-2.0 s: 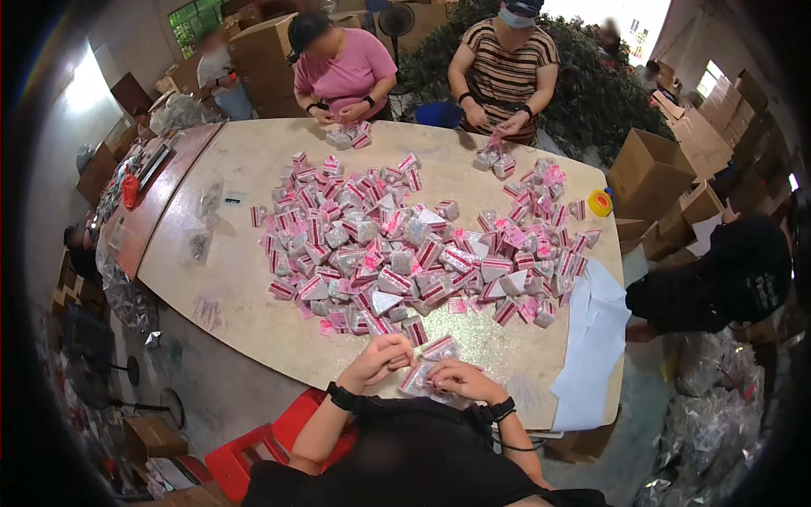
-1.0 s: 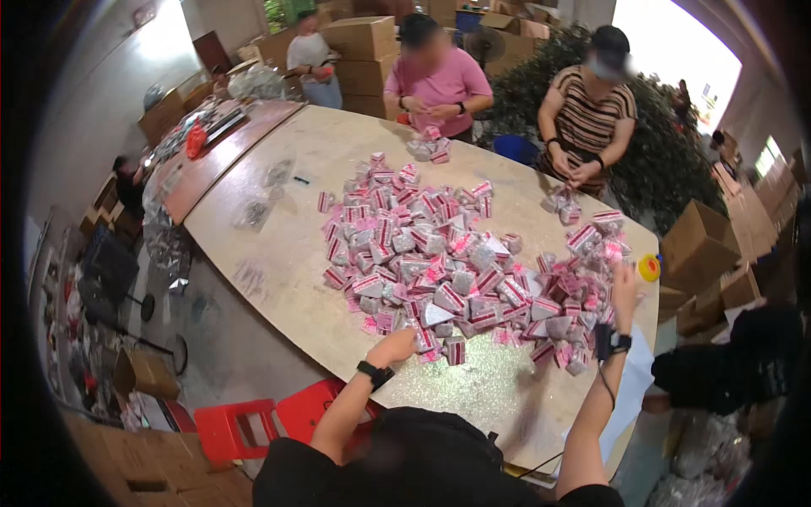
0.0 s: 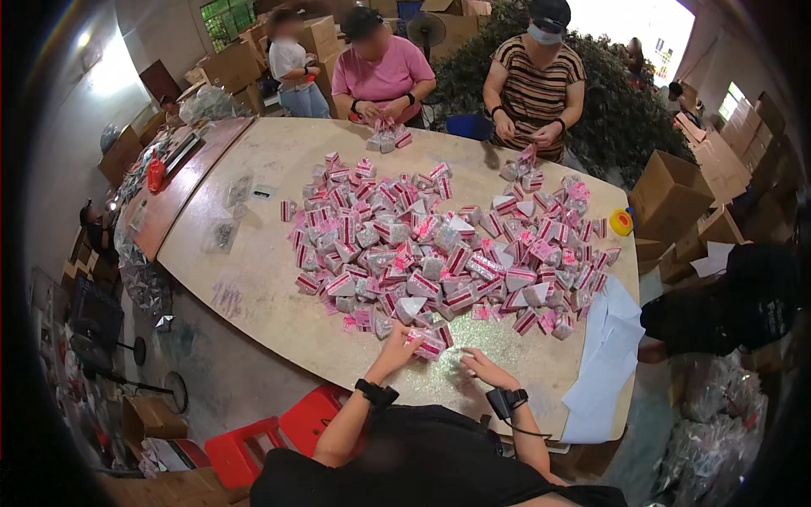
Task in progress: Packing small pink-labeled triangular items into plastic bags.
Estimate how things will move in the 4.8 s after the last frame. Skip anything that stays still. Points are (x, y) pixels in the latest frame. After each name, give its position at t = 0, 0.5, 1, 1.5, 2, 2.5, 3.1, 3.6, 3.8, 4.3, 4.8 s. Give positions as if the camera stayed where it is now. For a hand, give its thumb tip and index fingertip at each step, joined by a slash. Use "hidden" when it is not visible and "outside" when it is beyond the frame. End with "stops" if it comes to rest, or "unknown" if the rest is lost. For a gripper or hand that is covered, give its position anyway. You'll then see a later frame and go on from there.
bunch of pink-labeled triangular packets: (430, 342) (429, 365) (412, 350) (377, 350) (372, 335) (387, 340) (374, 350) (391, 362) (389, 356) (388, 346) (349, 346)
left hand: (419, 338)/(411, 333) (426, 376)/(428, 359) (425, 332)/(433, 333) (387, 318)/(397, 321) (399, 336)/(398, 338) (408, 347)/(411, 333) (382, 338)/(390, 337) (404, 341)/(408, 345) (408, 351)/(414, 345) (396, 373)/(404, 344) (360, 335)/(362, 327)
right hand: (466, 356)/(460, 353) (436, 360)/(431, 359) (427, 333)/(419, 334) (395, 335)/(388, 340) (425, 358)/(426, 347) (391, 352)/(402, 337) (408, 323)/(402, 299) (398, 371)/(400, 358) (410, 348)/(421, 338) (386, 349)/(390, 344) (357, 340)/(351, 338)

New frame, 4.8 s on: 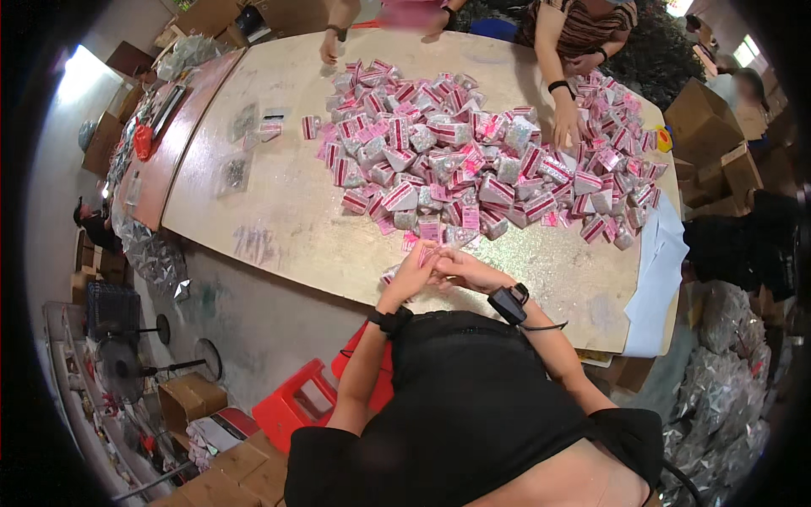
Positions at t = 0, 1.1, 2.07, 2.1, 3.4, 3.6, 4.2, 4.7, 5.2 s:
bunch of pink-labeled triangular packets: (424, 269) (432, 265) (291, 400) (294, 407) (463, 274) (465, 272) (460, 284) (459, 279) (455, 273)
left hand: (436, 254)/(436, 245) (439, 253)/(427, 243) (271, 417)/(271, 408) (273, 427)/(273, 418) (472, 266)/(457, 253) (482, 266)/(466, 247) (474, 279)/(480, 269) (474, 266)/(475, 251) (466, 254)/(471, 243)
right hand: (438, 261)/(425, 259) (435, 255)/(440, 255) (457, 196)/(457, 190) (457, 196)/(457, 190) (478, 230)/(481, 228) (480, 236)/(483, 231) (477, 265)/(474, 261) (471, 254)/(466, 242) (475, 254)/(464, 237)

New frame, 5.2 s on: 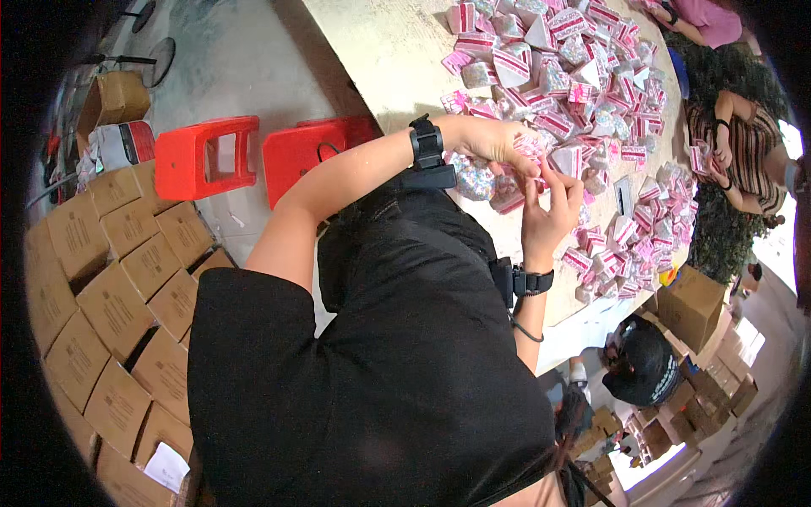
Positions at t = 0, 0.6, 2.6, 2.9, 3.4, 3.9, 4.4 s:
bunch of pink-labeled triangular packets: (501, 175) (502, 182) (511, 175) (542, 222) (539, 265) (540, 263) (543, 278)
left hand: (538, 178)/(542, 170) (528, 201)/(538, 163) (494, 200)/(518, 183) (541, 245)/(545, 226) (518, 286)/(559, 279) (526, 285)/(587, 263) (526, 292)/(582, 278)
right hand: (532, 180)/(546, 161) (528, 168)/(527, 159) (496, 223)/(503, 213) (535, 246)/(544, 246) (535, 287)/(561, 291) (534, 291)/(559, 292) (536, 303)/(552, 313)

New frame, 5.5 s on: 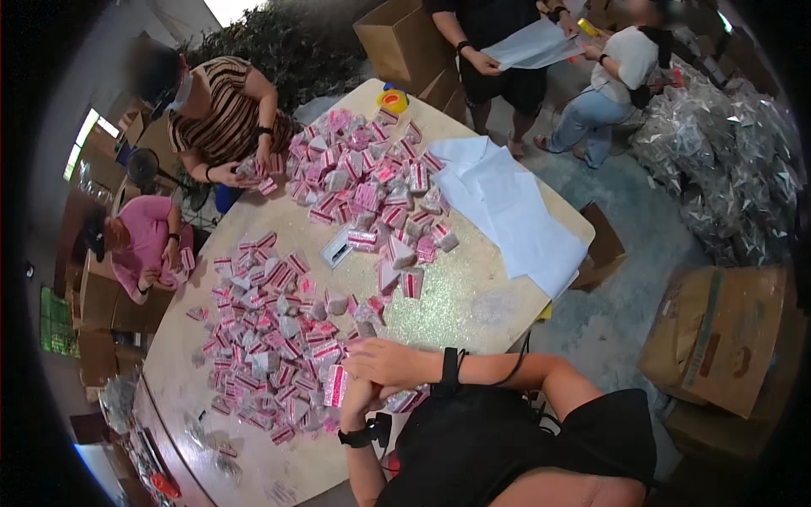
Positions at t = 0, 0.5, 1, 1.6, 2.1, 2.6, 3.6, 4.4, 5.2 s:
bunch of pink-labeled triangular packets: (361, 387) (383, 375) (403, 383) (401, 378) (395, 378) (379, 385) (388, 374) (376, 389) (372, 404)
left hand: (369, 360)/(375, 359) (389, 357)/(394, 356) (391, 368)/(397, 370) (397, 363)/(398, 365) (394, 362)/(395, 361) (398, 366)/(388, 359) (410, 362)/(403, 358) (352, 372)/(352, 371) (357, 381)/(352, 380)
right hand: (378, 394)/(349, 368) (398, 375)/(372, 360) (502, 299)/(507, 292) (480, 295)/(476, 294) (446, 299)/(440, 287) (403, 352)/(392, 343) (397, 353)/(397, 344) (386, 359)/(386, 357) (370, 407)/(358, 406)

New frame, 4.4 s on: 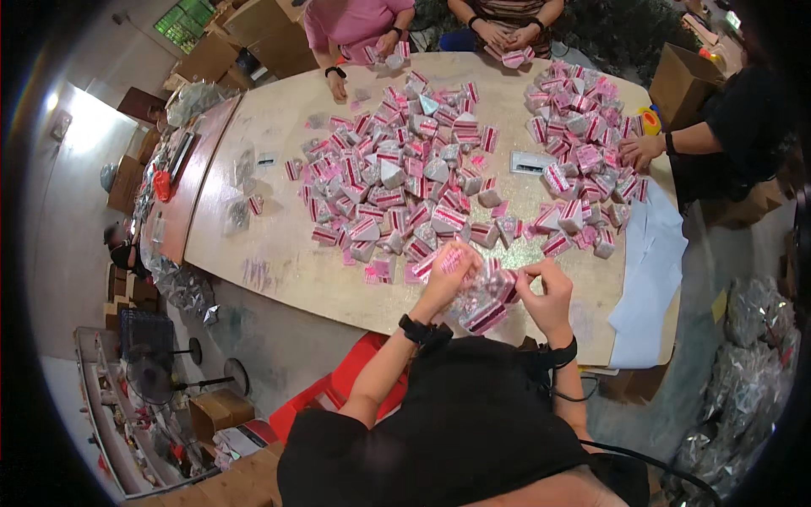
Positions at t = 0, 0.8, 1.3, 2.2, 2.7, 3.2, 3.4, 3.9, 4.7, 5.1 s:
bunch of pink-labeled triangular packets: (471, 286) (484, 294) (484, 299) stops
left hand: (472, 255)/(471, 254) (487, 266)/(482, 261) (486, 273)/(483, 262) (493, 281)/(497, 273) (496, 290)/(500, 276) (497, 285)/(493, 263) (496, 287)/(494, 267) (501, 290)/(500, 270) stops
right hand: (520, 275)/(523, 273) (487, 296)/(488, 285) (490, 288)/(488, 274) (497, 288)/(489, 277) (498, 289)/(498, 281) (499, 290)/(500, 284) (499, 290)/(500, 283) (496, 295)/(500, 290) (511, 290)/(511, 284) (507, 290)/(510, 285)

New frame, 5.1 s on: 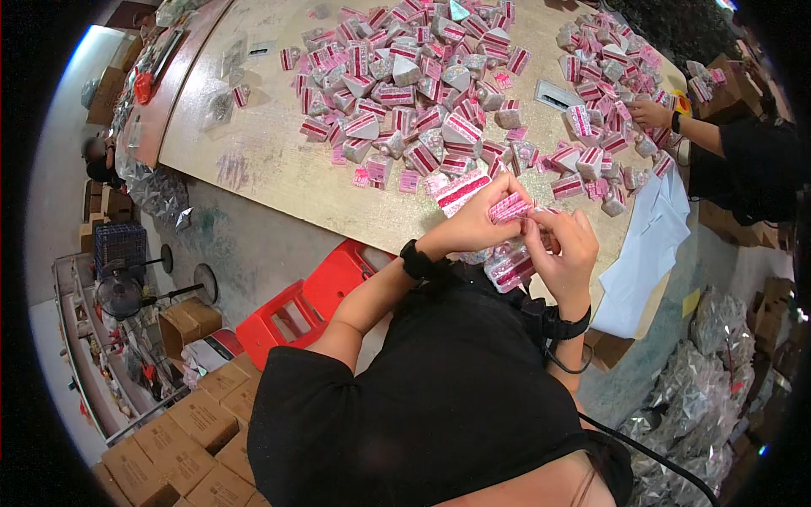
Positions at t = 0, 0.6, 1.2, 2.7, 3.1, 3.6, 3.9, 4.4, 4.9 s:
bunch of pink-labeled triangular packets: (498, 232) (497, 233) (498, 233) (486, 217) (483, 216) (484, 216) (492, 218) (502, 226) (509, 225)
left hand: (525, 225)/(527, 205) (520, 228)/(524, 207) (521, 237)/(524, 211) (517, 203)/(505, 210) (514, 215)/(501, 218) (500, 227)/(498, 225) (508, 247)/(513, 240) (492, 224)/(490, 220) (511, 211)/(508, 207)
right hand: (531, 223)/(537, 219) (521, 226)/(528, 226) (527, 237)/(534, 234) (559, 276)/(554, 275) (560, 278)/(559, 270) (551, 250)/(550, 239) (547, 246)/(543, 233) (530, 242)/(528, 223) (504, 224)/(502, 212)

